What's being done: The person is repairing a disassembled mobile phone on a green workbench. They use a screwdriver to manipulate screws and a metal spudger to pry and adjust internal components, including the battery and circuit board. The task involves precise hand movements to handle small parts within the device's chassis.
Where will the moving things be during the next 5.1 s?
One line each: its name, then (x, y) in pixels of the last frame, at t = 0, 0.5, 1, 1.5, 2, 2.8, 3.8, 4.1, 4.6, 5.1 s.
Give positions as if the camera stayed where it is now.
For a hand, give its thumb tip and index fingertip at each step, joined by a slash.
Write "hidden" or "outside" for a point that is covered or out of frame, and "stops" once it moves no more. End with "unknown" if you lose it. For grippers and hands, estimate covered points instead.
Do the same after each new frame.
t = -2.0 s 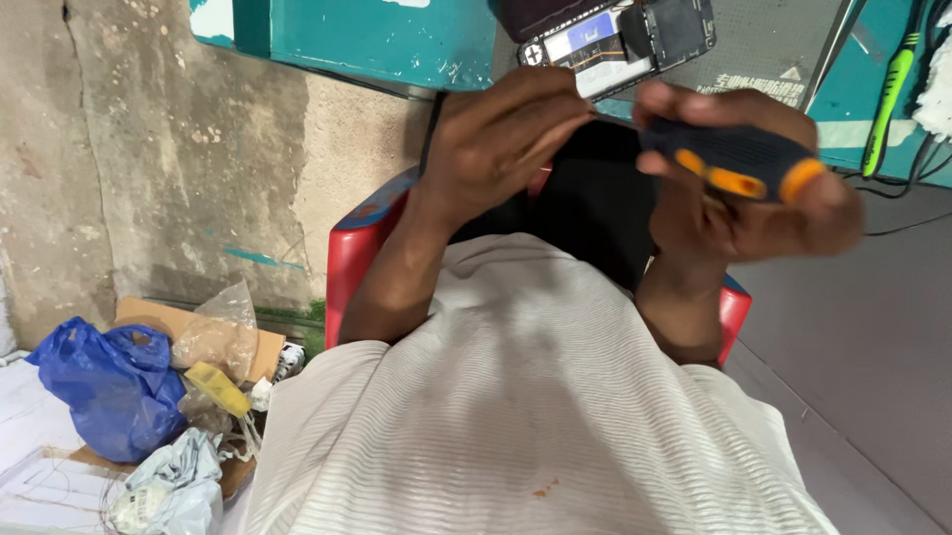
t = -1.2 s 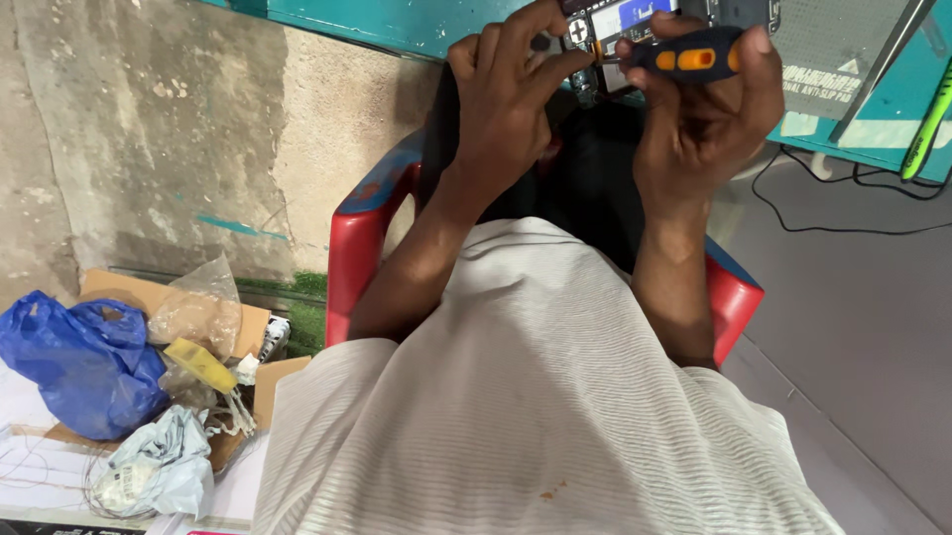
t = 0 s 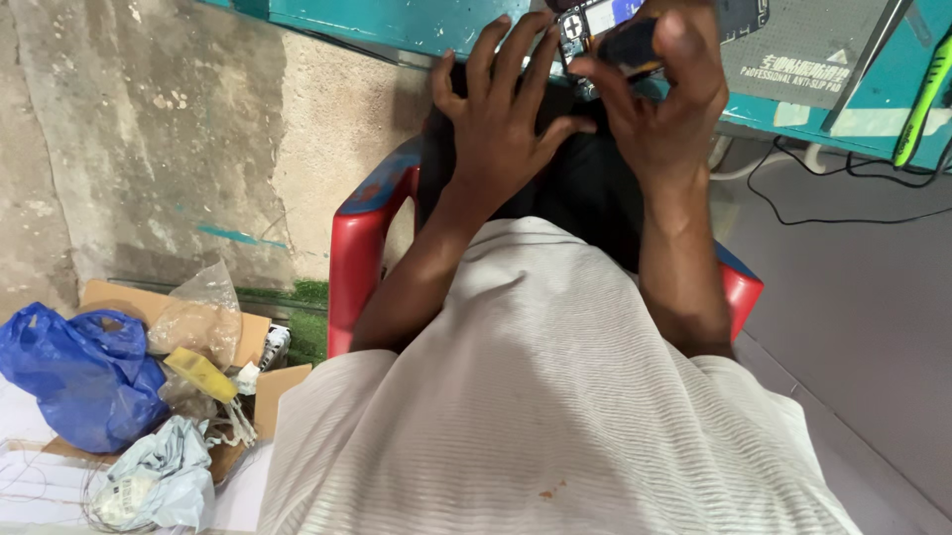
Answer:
black and orange screwdriver: (631, 45) (632, 20) (674, 6) (662, 34) (670, 22) (681, 59) (677, 44) (677, 37) (693, 29) (698, 8)
opened phone with exposed battery: (654, 21) (658, 42) (702, 27) (755, 14) (755, 14) (755, 14) (699, 49) (708, 32) stops
left hand: (590, 115)/(550, 29) (597, 109)/(562, 28) (604, 93)/(581, 21) outside outside outside outside (559, 150)/(559, 123) (591, 197)/(573, 179) (587, 181)/(570, 165)
right hand: (579, 67)/(672, 11) (608, 47)/outside (628, 31)/outside (652, 50)/(670, 20) (657, 47)/(706, 3) (632, 72)/(725, 24) (630, 74)/(712, 9) (628, 73)/(721, 4) (610, 51)/(730, 1) (645, 37)/outside

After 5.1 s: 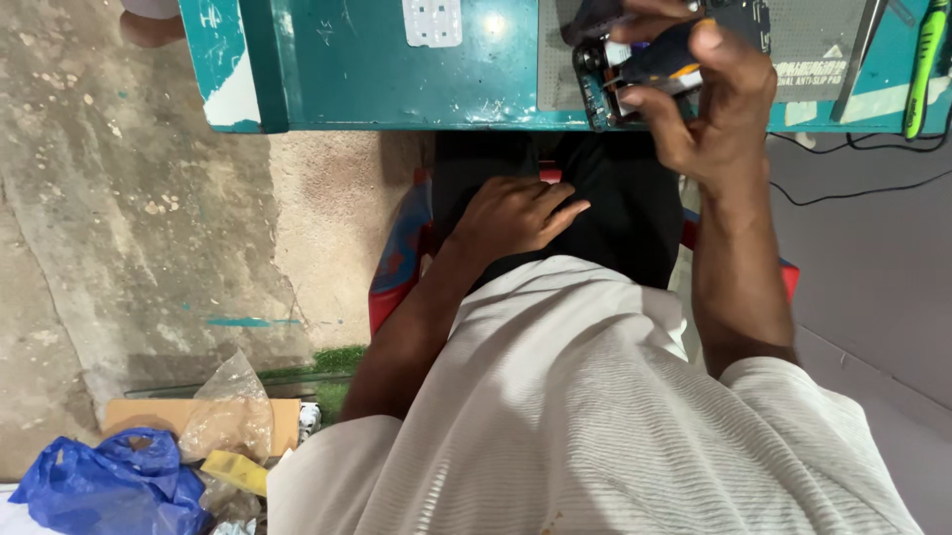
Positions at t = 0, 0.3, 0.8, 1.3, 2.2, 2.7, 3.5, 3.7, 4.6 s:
black and orange screwdriver: (665, 59) (681, 52) (668, 66) (672, 63) (685, 59) hidden hidden hidden hidden
opened phone with exposed battery: (669, 62) (669, 62) (669, 62) (669, 62) (669, 62) (669, 62) outside outside outside
left hand: (582, 211)/(562, 198) (577, 200)/(573, 180) (572, 190)/(567, 169) (574, 183)/(569, 166) (577, 178)/(577, 157) (618, 132)/(579, 81) (641, 102)/(630, 51) (630, 106)/(627, 52) (616, 110)/(617, 44)
right hand: (616, 83)/(699, 27) (610, 102)/(714, 29) (610, 95)/(700, 31) (615, 112)/(705, 46) (649, 64)/(722, 29) (890, 28)/outside (664, 71)/(670, 57) (664, 73)/(661, 61) (655, 82)/(657, 71)

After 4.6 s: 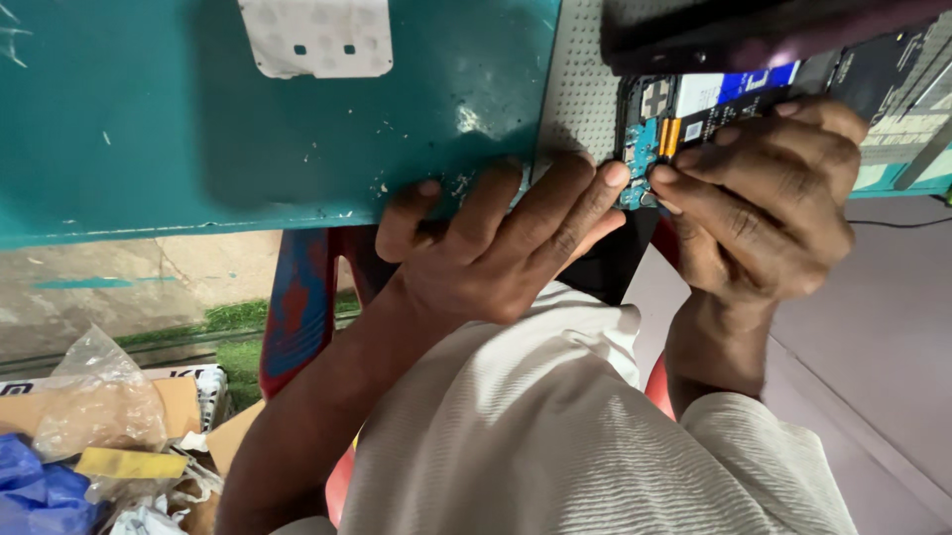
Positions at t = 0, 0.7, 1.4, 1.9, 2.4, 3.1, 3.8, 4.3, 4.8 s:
opened phone with exposed battery: (766, 101) (765, 104) (762, 140) (745, 189) (734, 156) (723, 173) (714, 155) (717, 176) (733, 180)
left hand: (586, 231)/(608, 159) (587, 227)/(602, 161) (579, 226)/(598, 184) (582, 239)/(586, 207) (574, 235)/(581, 191) (578, 233)/(579, 197) (579, 230)/(578, 190) (580, 236)/(578, 203) (592, 237)/(584, 208)
right hand: (650, 198)/(657, 181) (654, 184)/(644, 181) (636, 207)/(645, 201) (660, 198)/(691, 188) (647, 177)/(684, 176) (640, 188)/(668, 178) (636, 180)/(670, 172) (636, 194)/(656, 187) (641, 184)/(673, 187)

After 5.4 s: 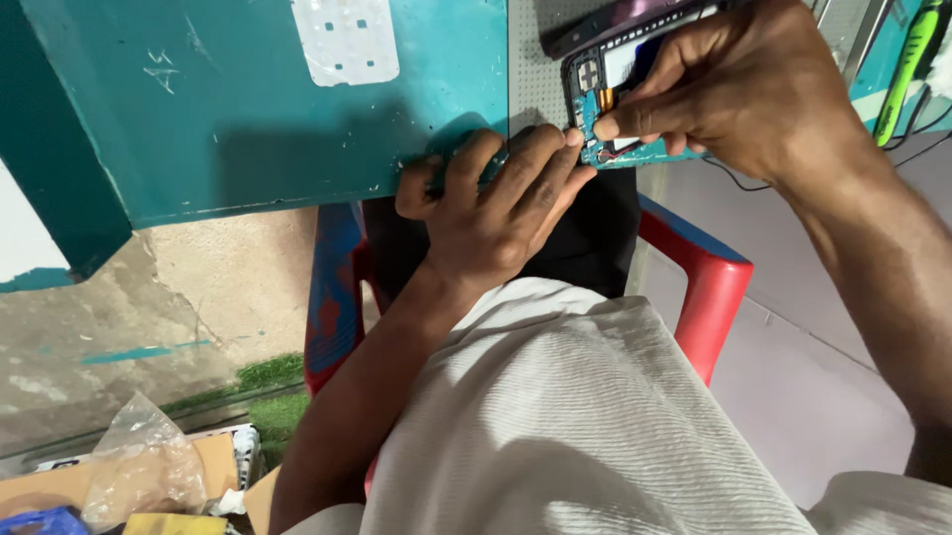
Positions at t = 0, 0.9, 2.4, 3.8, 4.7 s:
opened phone with exposed battery: (677, 82) (668, 94) (667, 106) (686, 73) (689, 55)
left hand: (585, 170)/(570, 134) (583, 170)/(567, 142) (581, 177)/(574, 138) (588, 160)/(578, 123) (571, 175)/(583, 114)
right hand: (614, 116)/(644, 107) (619, 111)/(635, 102) (617, 126)/(633, 116) (611, 154)/(642, 130) (622, 109)/(633, 92)

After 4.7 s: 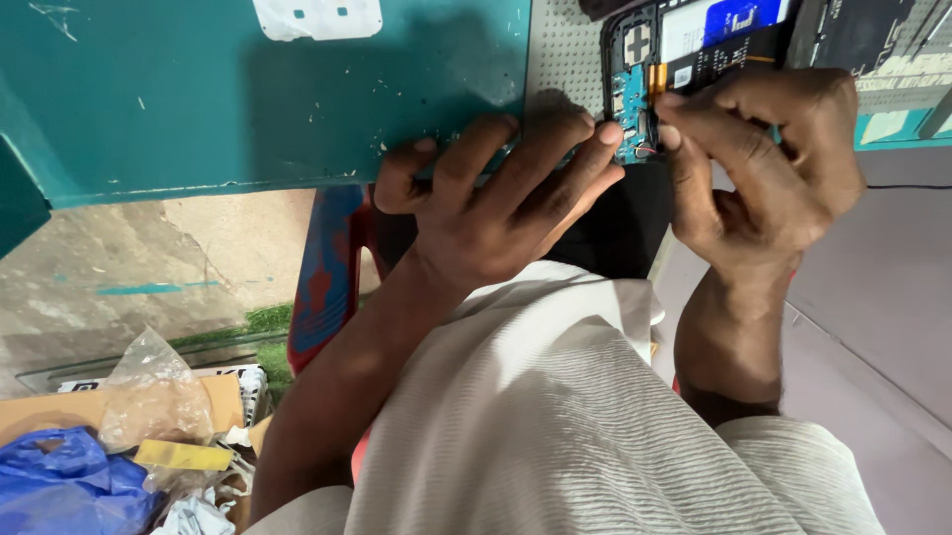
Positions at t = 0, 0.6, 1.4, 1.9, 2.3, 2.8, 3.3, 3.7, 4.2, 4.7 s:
opened phone with exposed battery: (751, 62) (751, 59) (750, 47) (739, 52) (734, 54) (721, 57) (741, 69) (765, 93) (750, 92) (747, 127)
left hand: (587, 188)/(606, 127) (592, 183)/(602, 129) (606, 164)/(597, 120) (601, 168)/(591, 123) (590, 170)/(585, 128) (579, 178)/(580, 126) (574, 167)/(580, 121) (558, 151)/(569, 127) (559, 132)/(654, 116) (560, 130)/(648, 151)
right hand: (658, 118)/(672, 102) (661, 127)/(653, 106) (657, 126)/(656, 104) (670, 106)/(638, 97) (675, 115)/(651, 95) (682, 126)/(653, 99) (670, 121)/(661, 103) (674, 143)/(667, 122) (677, 146)/(682, 122) (691, 144)/(702, 132)

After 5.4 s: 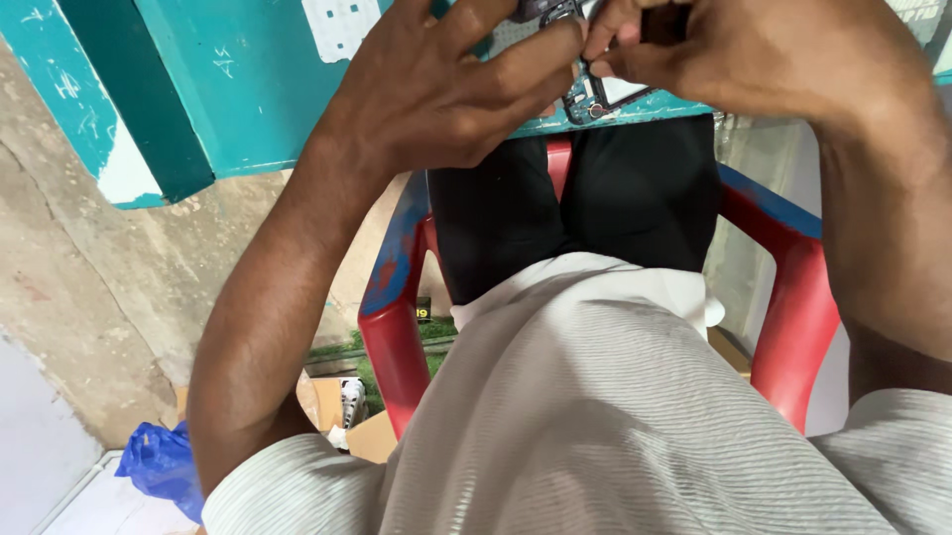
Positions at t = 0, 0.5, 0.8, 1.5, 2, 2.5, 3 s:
left hand: (527, 81)/(538, 52) (537, 87)/(558, 51) (535, 79)/(568, 44) (527, 94)/(546, 67) (528, 99)/(542, 72) (526, 89)/(540, 71) (525, 97)/(533, 77)

